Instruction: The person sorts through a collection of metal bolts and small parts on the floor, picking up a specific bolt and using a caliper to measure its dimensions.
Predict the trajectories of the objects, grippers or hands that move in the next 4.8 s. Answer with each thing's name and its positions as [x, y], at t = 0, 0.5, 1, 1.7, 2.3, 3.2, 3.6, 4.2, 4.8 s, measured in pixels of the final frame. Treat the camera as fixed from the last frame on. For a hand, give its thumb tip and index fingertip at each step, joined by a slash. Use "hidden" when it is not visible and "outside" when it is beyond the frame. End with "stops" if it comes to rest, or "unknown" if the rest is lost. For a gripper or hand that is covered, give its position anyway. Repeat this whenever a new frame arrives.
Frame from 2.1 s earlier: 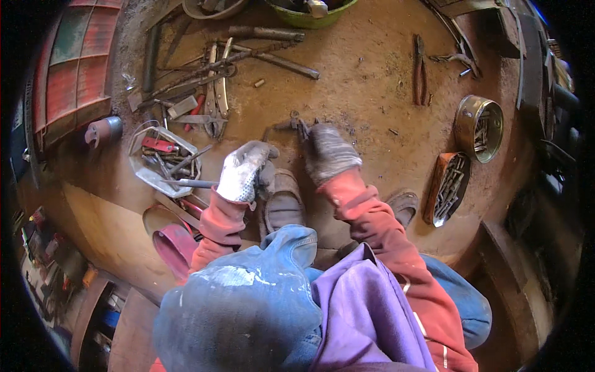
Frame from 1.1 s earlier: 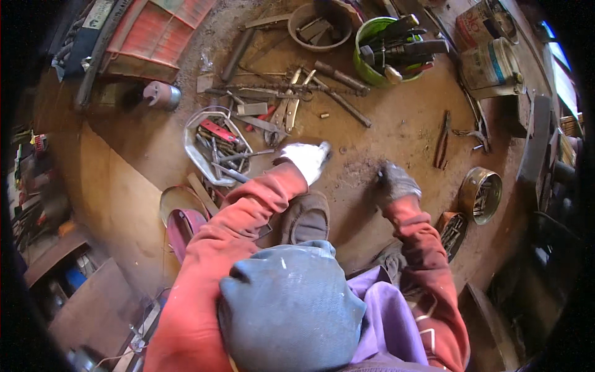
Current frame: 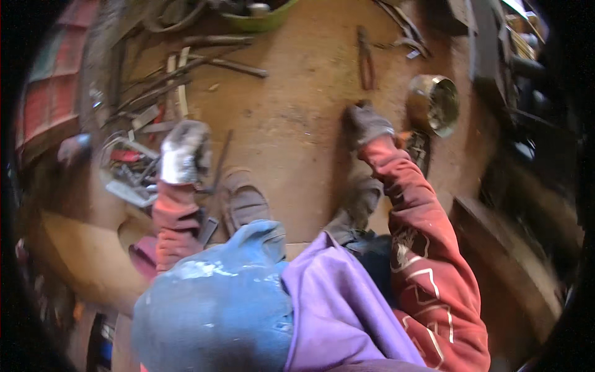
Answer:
octagonal metal tray: [130, 170] [130, 170] [130, 170] [130, 170] [294, 106] [323, 93] [481, 41] [312, 166] [299, 161]
flat metal file: [157, 192] [157, 192] [157, 192] [157, 192] [157, 192] [245, 148] [215, 170] [183, 173] [183, 173]
flat red plastic piece: [127, 156] [127, 156] [127, 156] [129, 152] [284, 102] [338, 47] stops
thin steel rod tool: [155, 164] [155, 164] [155, 164] [164, 153] [323, 92] [345, 76] [355, 68] stops
left hand: [199, 124]/[201, 130] [216, 100]/[210, 96] [235, 134]/[244, 130] [189, 204]/[202, 205] [185, 198]/[191, 199] [219, 154]/[221, 144] [194, 182]/[196, 169] [196, 164]/[198, 155] [237, 142]/[240, 142]
right hand: [352, 124]/[353, 117] [267, 119]/[267, 111] [258, 123]/[262, 111] [182, 175]/[174, 168] [342, 122]/[330, 111] [367, 103]/[341, 129] [420, 47]/[404, 46] [347, 193]/[336, 175] [346, 136]/[345, 125]

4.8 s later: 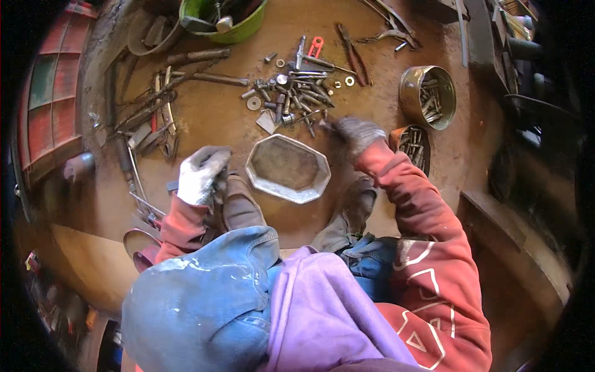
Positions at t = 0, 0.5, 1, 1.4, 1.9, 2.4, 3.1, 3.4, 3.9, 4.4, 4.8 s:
handful of short bolts: hidden [231, 154] [233, 159] [233, 160] [223, 165] [222, 174] [237, 200] [212, 189] [212, 184] stops
T-handle chuck key: [304, 58] [304, 58] [304, 58] [304, 58] [304, 58] [304, 58] [304, 58] [304, 58] [333, 69] [371, 161] [371, 161]
thin steel rod tool: [339, 68] [339, 68] [339, 68] [339, 68] [339, 68] [339, 68] [339, 68] [339, 68] [336, 85] [332, 101] [329, 113]
small brass sleeve: hidden [236, 139] [240, 144] [240, 143] [226, 148] [225, 151] hidden hidden hidden hidden hidden
left hand: [223, 154]/[227, 153] [203, 125]/[241, 128] [190, 130]/[247, 130] [187, 131]/[249, 129] [175, 146]/[229, 131] [220, 155]/[232, 142] [247, 166]/[260, 169] [211, 164]/[221, 166] [206, 158]/[221, 158] stops
right hand: [335, 138]/[334, 126] [368, 138]/[362, 121] [311, 165]/[308, 146] [290, 120]/[280, 104] [295, 177]/[288, 148] [276, 174]/[271, 156] [266, 210]/[251, 190] [313, 101]/[313, 86] [338, 93]/[346, 87] [332, 110]/[331, 95] [347, 124]/[357, 120]

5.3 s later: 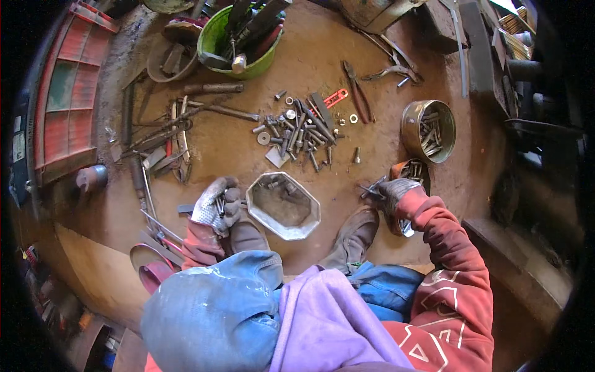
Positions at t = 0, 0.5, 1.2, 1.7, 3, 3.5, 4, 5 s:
steel vernier caliper: [461, 48] [461, 48] [461, 48] [461, 48] [461, 48] [461, 48] [461, 48] [445, 35]
large steel drill bit: hidden hidden [386, 157] [435, 231] [304, 175] [309, 180] [283, 175] [254, 167]
left hand: [216, 180]/[230, 182] [217, 180]/[230, 182] [218, 180]/[228, 177] [214, 178]/[222, 172] [242, 183]/[260, 172] [264, 179]/[273, 169] [264, 156]/[283, 163] [253, 146]/[266, 158]
right hand: [385, 198]/[383, 192] [326, 143]/[331, 140] [387, 183]/[387, 186] [451, 243]/[445, 241] [350, 184]/[336, 173] [354, 202]/[338, 185] [324, 213]/[317, 202] [434, 56]/[449, 58]

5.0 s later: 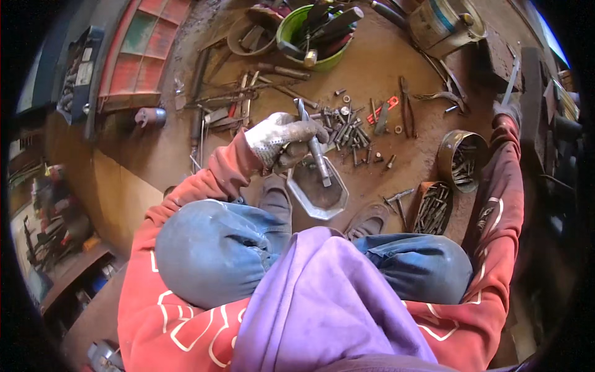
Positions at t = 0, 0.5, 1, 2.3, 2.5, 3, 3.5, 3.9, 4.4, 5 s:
steel vernier caliper: [511, 82] [527, 139] [461, 155] [383, 269] [384, 267] [385, 265] [378, 255] [380, 254] [390, 251] [390, 251]
large steel drill bit: [312, 142] [322, 151] [327, 181] [329, 200] [329, 201] [328, 200] [329, 202] stops
left hand: [316, 126]/[323, 139] [329, 165]/[336, 156] [328, 190]/[338, 184] [320, 208]/[340, 200] [323, 215]/[346, 200] [322, 213]/[346, 199] [320, 211]/[337, 208] [315, 217]/[337, 204] [319, 213]/[337, 210] [320, 213]/[341, 208]
right hand: [499, 99]/[512, 106] [511, 136]/[510, 136] [462, 173]/[464, 155] [378, 215]/[384, 190] [377, 214]/[383, 189] [376, 214]/[382, 189] [377, 210]/[382, 186] stops

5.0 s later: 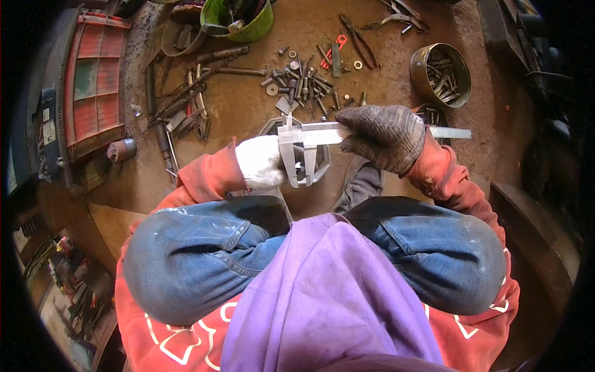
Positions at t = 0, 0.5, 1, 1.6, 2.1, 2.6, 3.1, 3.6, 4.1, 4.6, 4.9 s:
steel vernier caliper: [344, 134] [344, 134] [339, 98] [506, 126] hidden hidden hidden hidden hidden hidden hidden
large steel drill bit: [299, 165] [300, 165] [305, 150] [67, 117] hidden hidden hidden hidden hidden hidden hidden
left hand: [295, 175]/[316, 162] [298, 177]/[322, 158] [303, 161]/[313, 155] [49, 102]/[72, 91] unknown
right hand: [350, 145]/[343, 117] [349, 146]/[343, 119] [358, 115]/[353, 99] [525, 160]/[517, 145] unknown

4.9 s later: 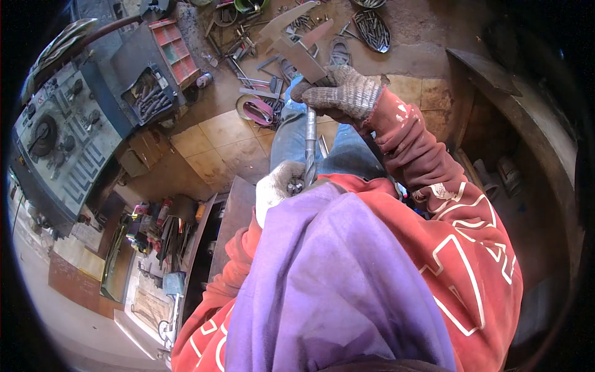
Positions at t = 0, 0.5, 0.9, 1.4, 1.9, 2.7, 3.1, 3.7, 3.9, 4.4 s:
steel vernier caliper: [311, 69] [308, 70] [309, 69] [312, 67] [316, 66] [311, 61] [315, 58] [325, 92] [328, 105] [336, 103]
large steel drill bit: [311, 144] [308, 143] [309, 141] [312, 140] [313, 138] [281, 122] [274, 114] [303, 139] [303, 148] [302, 144]
left hand: [316, 185]/[305, 172] [312, 184]/[300, 172] [309, 185]/[300, 173] [313, 185]/[304, 173] [314, 186]/[306, 174] [280, 138]/[273, 127] [287, 116]/[286, 105] [300, 149]/[307, 134] [301, 159]/[312, 140] [299, 159]/[308, 140]
right hand: [301, 99]/[294, 94] [302, 101]/[291, 93] [306, 105]/[293, 93] [310, 104]/[296, 93] [311, 102]/[297, 90] [299, 88]/[308, 101] [335, 74]/[334, 61] [356, 102]/[336, 70] [354, 118]/[332, 82] [355, 120]/[341, 84]

